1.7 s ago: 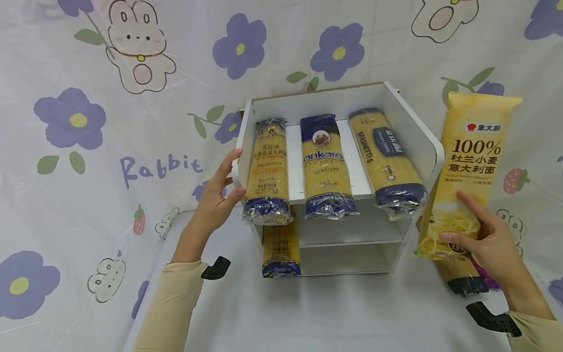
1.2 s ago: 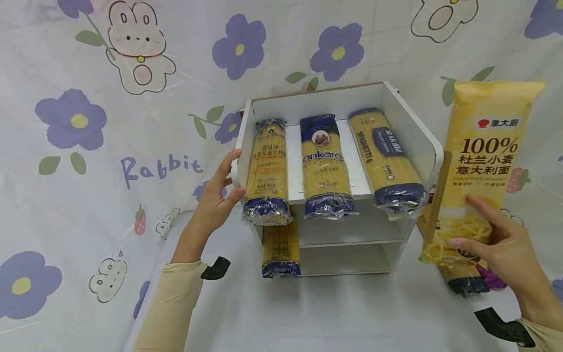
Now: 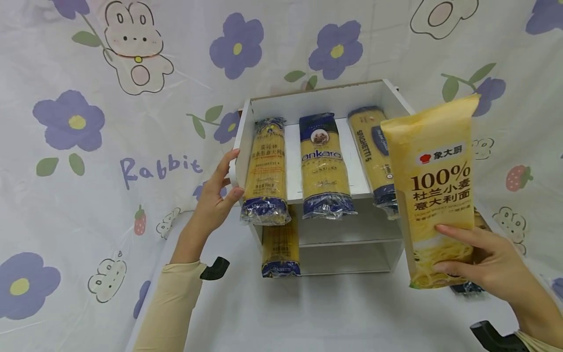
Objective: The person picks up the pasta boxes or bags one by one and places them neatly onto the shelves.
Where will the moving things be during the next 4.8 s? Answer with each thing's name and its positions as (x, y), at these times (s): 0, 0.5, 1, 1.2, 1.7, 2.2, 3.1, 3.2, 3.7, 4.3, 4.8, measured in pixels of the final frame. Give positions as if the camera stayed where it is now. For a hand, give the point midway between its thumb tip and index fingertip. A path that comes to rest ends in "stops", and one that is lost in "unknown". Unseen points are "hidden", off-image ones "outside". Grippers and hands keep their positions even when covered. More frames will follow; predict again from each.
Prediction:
yellow pasta bag with 100% label: (437, 194) (381, 218) (346, 249) (336, 265) (335, 271) (338, 265) (342, 257) (343, 257) (341, 253) (339, 251) (338, 247)
right hand: (425, 242) (393, 254) (370, 271) (365, 279) (360, 282) (360, 280) (356, 269) (354, 269) (348, 267) (340, 264) (336, 263)

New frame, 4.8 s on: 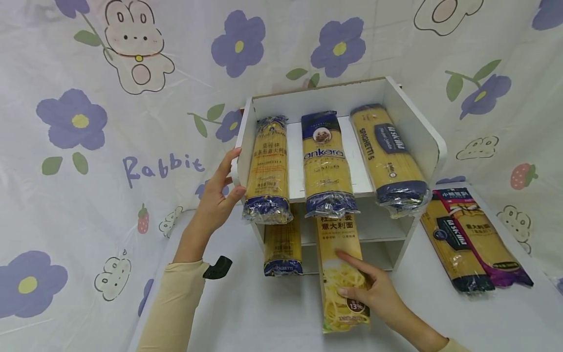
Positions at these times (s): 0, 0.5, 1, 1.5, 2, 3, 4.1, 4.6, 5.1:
yellow pasta bag with 100% label: (340, 246) (338, 243) (338, 244) (337, 244) (336, 240) (333, 235) (331, 231) stops
right hand: (338, 262) (336, 256) (335, 258) (343, 273) (343, 272) (340, 265) (337, 253) (337, 252) (344, 254)

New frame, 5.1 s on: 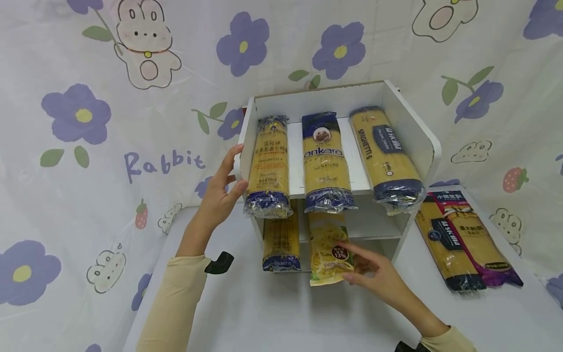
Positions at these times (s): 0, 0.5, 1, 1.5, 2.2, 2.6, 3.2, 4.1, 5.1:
La Sicilia spaghetti bag with dark navy ends: (445, 241) (445, 241) (445, 241) (445, 241) (443, 240) (443, 240) (441, 240) (439, 241) (445, 228)
right hand: (341, 250) (366, 252) (421, 234) (442, 231) (435, 242) (432, 243) (426, 241) (427, 238) (434, 226)

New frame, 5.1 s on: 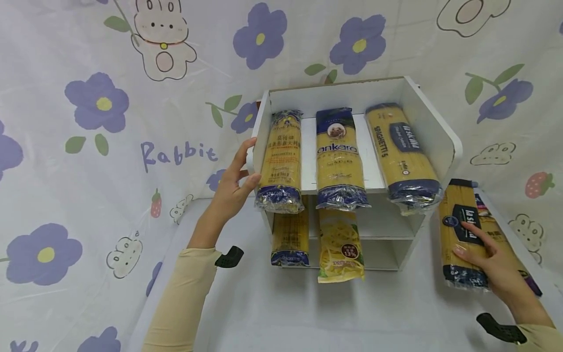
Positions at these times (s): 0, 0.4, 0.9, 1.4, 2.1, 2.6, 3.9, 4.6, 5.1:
La Sicilia spaghetti bag with dark navy ends: (462, 232) (475, 207) (489, 191) (497, 188) (502, 175) (478, 180) (396, 228) (383, 255) (374, 256)
right hand: (448, 229) (457, 216) (464, 211) (469, 210) (468, 207) (456, 217) (413, 257) (407, 270) (392, 269)

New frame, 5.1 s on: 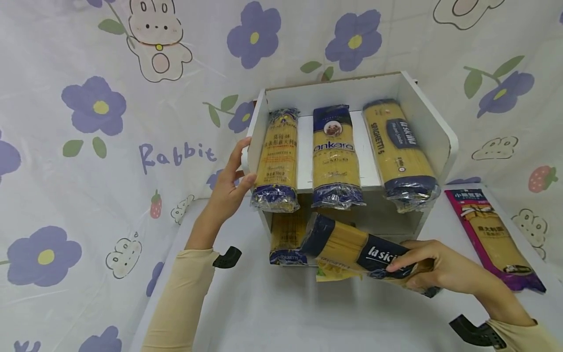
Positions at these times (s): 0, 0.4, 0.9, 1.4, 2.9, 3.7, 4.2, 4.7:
La Sicilia spaghetti bag with dark navy ends: (372, 254) (378, 254) (381, 255) (387, 252) (395, 243) (398, 242) (396, 236) (393, 235)
right hand: (391, 267) (393, 266) (396, 266) (396, 261) (390, 251) (391, 248) (401, 249) (399, 259)

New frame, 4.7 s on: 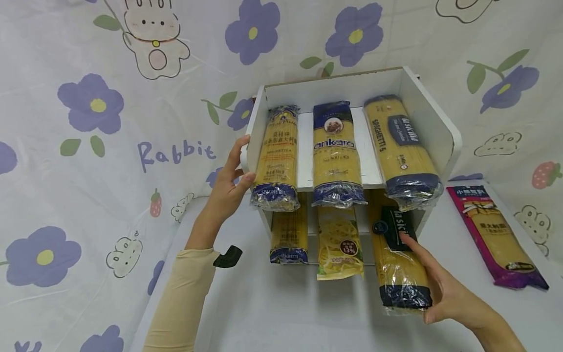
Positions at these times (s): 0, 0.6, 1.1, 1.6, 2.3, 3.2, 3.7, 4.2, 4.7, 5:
La Sicilia spaghetti bag with dark navy ends: (394, 234) (394, 233) (394, 232) (394, 228) (394, 226) (395, 227) (395, 227) (395, 227) (394, 223) (393, 220)
right hand: (400, 258) (396, 257) (396, 260) (396, 253) (397, 251) (420, 244) (422, 264) (399, 290) (400, 275) (398, 269)

